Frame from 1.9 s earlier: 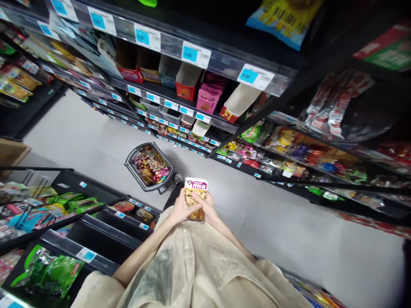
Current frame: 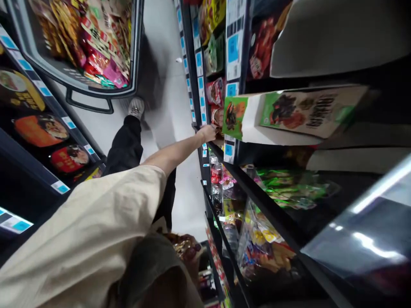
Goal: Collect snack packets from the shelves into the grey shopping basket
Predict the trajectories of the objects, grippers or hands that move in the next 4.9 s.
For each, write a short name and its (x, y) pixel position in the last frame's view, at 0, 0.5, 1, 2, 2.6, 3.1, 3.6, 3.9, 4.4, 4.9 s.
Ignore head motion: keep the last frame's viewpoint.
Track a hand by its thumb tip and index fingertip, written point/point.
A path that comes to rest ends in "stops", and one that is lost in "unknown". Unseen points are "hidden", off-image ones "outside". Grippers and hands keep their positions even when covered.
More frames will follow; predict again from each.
brown snack packets with purple-white tops: hidden (216, 182) (211, 138) (214, 134) stops
cream snack packets with black lettering: (104, 36) (104, 36) (104, 36) (104, 36) (104, 36) (104, 36) (104, 36) (96, 29) (99, 29) (94, 26)
left hand: (211, 138)/(213, 141) (208, 138)/(209, 143) (195, 138)/(195, 143) (198, 134)/(200, 137) (211, 140)/(210, 143) (160, 128)/(168, 129) (96, 59)/(91, 51) (104, 42)/(94, 32) (100, 38)/(96, 32) (94, 34)/(93, 35)

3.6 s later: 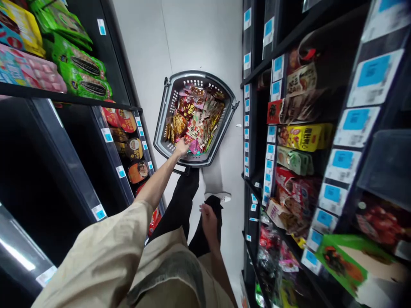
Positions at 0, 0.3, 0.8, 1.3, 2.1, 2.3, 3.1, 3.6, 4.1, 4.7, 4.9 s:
cream snack packets with black lettering: (193, 133) (194, 126) (196, 127) (195, 127) outside outside outside outside outside hidden hidden
left hand: (191, 145)/(188, 138) (196, 132)/(191, 126) (195, 130)/(193, 126) (193, 131)/(192, 130) unknown
right hand: (202, 208)/(201, 206) (189, 207)/(189, 205) (191, 204)/(190, 203) (191, 207)/(189, 205) outside outside outside outside outside unknown

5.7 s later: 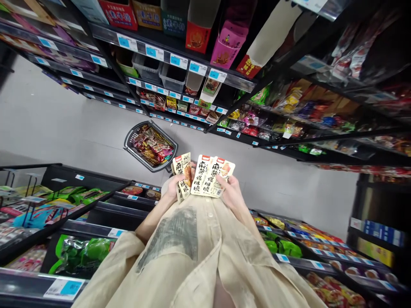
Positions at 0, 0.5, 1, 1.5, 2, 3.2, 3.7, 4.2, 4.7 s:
cream snack packets with black lettering: (204, 176) (196, 182) (189, 175) (187, 182) (180, 186) (175, 118) (160, 108) (156, 101) (157, 98)
left hand: (186, 176)/(194, 164) (190, 179)/(195, 173) (187, 172)/(192, 165) (192, 187)/(197, 177) (177, 203)/(187, 184) (172, 116)/(170, 115) (145, 110)/(148, 106) (153, 98)/(154, 103) (153, 100)/(155, 101)
right hand: (216, 175)/(216, 172) (200, 185)/(194, 182) (197, 180)/(198, 171) (196, 184)/(190, 160) (176, 190)/(171, 176) (178, 127)/(175, 119) (162, 112)/(158, 107) (157, 104)/(155, 99) (160, 101)/(157, 96)

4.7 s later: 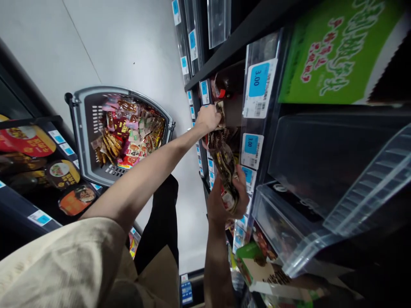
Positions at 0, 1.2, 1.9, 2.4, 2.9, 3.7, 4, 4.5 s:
cream snack packets with black lettering: (226, 173) (222, 117) (227, 116) (217, 117) (217, 117) (217, 117) (217, 117) hidden
green and white snack packets: hidden hidden hidden hidden hidden (120, 156) (100, 191) outside
left hand: (216, 114)/(216, 114) (216, 123)/(217, 115) (191, 123)/(196, 120) (132, 144)/(128, 140) (145, 129)/(141, 133) (114, 163)/(117, 166) (78, 190)/(87, 190) unknown
right hand: (219, 177)/(230, 180) (214, 120)/(231, 110) (224, 119)/(236, 115) (206, 128)/(230, 115) (182, 153)/(191, 142) (146, 169)/(152, 151) (106, 207)/(106, 174) outside

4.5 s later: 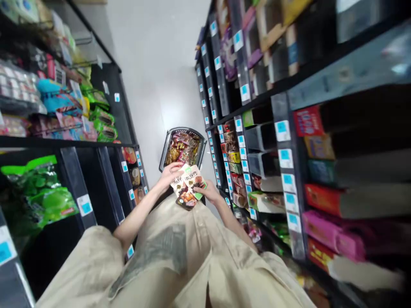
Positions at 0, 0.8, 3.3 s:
green and white snack packets: (187, 183) (188, 213) (155, 202)
dark red snack packet: (186, 202) (178, 229) (247, 257)
left hand: (186, 172)/(183, 165) (174, 218)/(181, 200) (160, 191)/(171, 181)
right hand: (193, 189)/(193, 184) (191, 223)/(191, 205) (237, 239)/(243, 246)

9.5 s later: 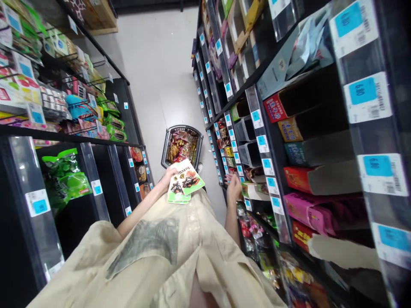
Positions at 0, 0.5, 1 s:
green and white snack packets: (184, 181) (163, 184) (168, 185)
left hand: (179, 174)/(180, 167) (163, 172)/(168, 169) (162, 183)/(168, 168)
right hand: (234, 173)/(227, 174) (162, 181)/(166, 174) (181, 190)/(185, 183)

